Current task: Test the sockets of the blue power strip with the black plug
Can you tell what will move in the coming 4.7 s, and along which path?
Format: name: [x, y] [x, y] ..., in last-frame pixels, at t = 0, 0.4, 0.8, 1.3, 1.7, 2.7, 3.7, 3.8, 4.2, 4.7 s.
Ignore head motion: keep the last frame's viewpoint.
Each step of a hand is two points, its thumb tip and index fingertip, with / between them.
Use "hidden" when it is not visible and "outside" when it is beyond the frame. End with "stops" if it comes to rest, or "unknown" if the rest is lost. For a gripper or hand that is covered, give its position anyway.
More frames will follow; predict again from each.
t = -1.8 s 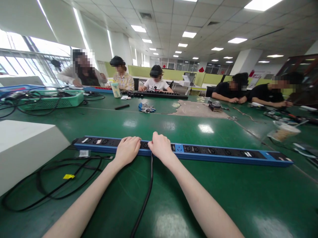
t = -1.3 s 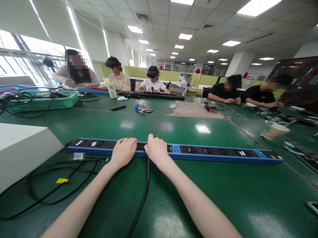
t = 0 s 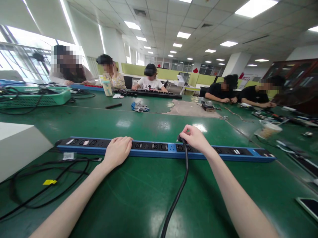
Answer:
black plug with cord: [182, 138] [175, 145] [172, 145] [171, 146] [172, 146] [172, 147] [175, 147] [173, 147] [172, 147] [177, 143]
left hand: [131, 143]/[133, 142] [132, 143]/[134, 142] [157, 146]/[159, 142] [165, 145]/[165, 145] stops
right hand: [182, 135]/[182, 136] [175, 142]/[176, 143] [173, 143]/[174, 143] [174, 143]/[174, 142] [174, 143]/[174, 142] [174, 144]/[175, 143] [176, 142]/[176, 146] [174, 144]/[176, 145] [175, 145]/[174, 143] [179, 139]/[179, 139]

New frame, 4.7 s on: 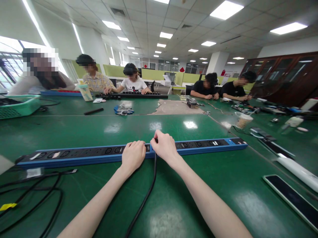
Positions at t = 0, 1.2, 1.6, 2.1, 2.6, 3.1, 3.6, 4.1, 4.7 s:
black plug with cord: [155, 142] [181, 143] stops
left hand: [144, 145]/[145, 146] [173, 146]/[174, 142] stops
right hand: [156, 138]/[156, 138] [180, 142]/[181, 141] stops

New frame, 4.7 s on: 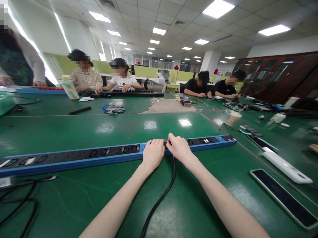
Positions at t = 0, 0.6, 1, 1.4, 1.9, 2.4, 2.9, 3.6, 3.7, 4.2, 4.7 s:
black plug with cord: [169, 143] [187, 122] [203, 126] [206, 128] [194, 134] [187, 137] [185, 138] stops
left hand: [163, 145]/[165, 142] [163, 145]/[165, 141] [174, 147]/[176, 145] [196, 144]/[195, 143] [173, 127]/[173, 128] [168, 134]/[167, 133] [167, 135]/[167, 132] [161, 135]/[162, 134] stops
right hand: [170, 141]/[171, 141] [187, 121]/[188, 122] [203, 123]/[201, 120] [207, 126]/[204, 127] [194, 133]/[197, 136] [187, 135]/[190, 139] [185, 135]/[188, 139] [184, 136]/[188, 141] [184, 136]/[189, 141] [182, 137]/[186, 140] [182, 137]/[186, 139]

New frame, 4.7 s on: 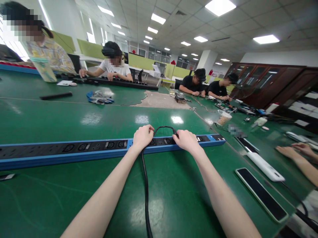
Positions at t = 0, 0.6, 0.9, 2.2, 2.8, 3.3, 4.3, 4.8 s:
black plug with cord: [177, 137] [177, 136] [177, 136] [177, 135] [180, 129] [201, 130] [194, 137] [194, 138]
left hand: [153, 131]/[154, 131] [151, 130]/[154, 130] [152, 130]/[154, 131] [153, 131]/[155, 132] [153, 130]/[155, 132] [158, 132]/[160, 133] [181, 146]/[180, 137] [181, 146]/[180, 137]
right hand: [175, 134]/[179, 137] [175, 134]/[179, 137] [175, 134]/[179, 138] [176, 133]/[179, 135] [180, 128]/[183, 131] [200, 129]/[200, 130] [194, 137]/[195, 135] [192, 138]/[193, 136]

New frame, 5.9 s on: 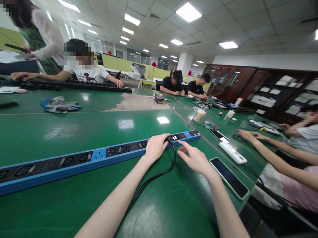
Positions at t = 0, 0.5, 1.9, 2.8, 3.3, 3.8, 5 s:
black plug with cord: [169, 139] [169, 139] [169, 139] [166, 138] [179, 123] hidden [187, 131]
left hand: [168, 141]/[171, 135] [168, 141]/[171, 134] [165, 144]/[162, 136] [165, 144]/[162, 136] [165, 144]/[162, 136] [174, 144]/[176, 144] [161, 135]/[162, 134]

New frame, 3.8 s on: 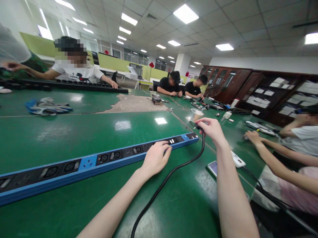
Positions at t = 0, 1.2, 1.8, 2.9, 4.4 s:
left hand: [172, 150]/[174, 149] [158, 139]/[159, 138] [154, 143]/[153, 143] stops

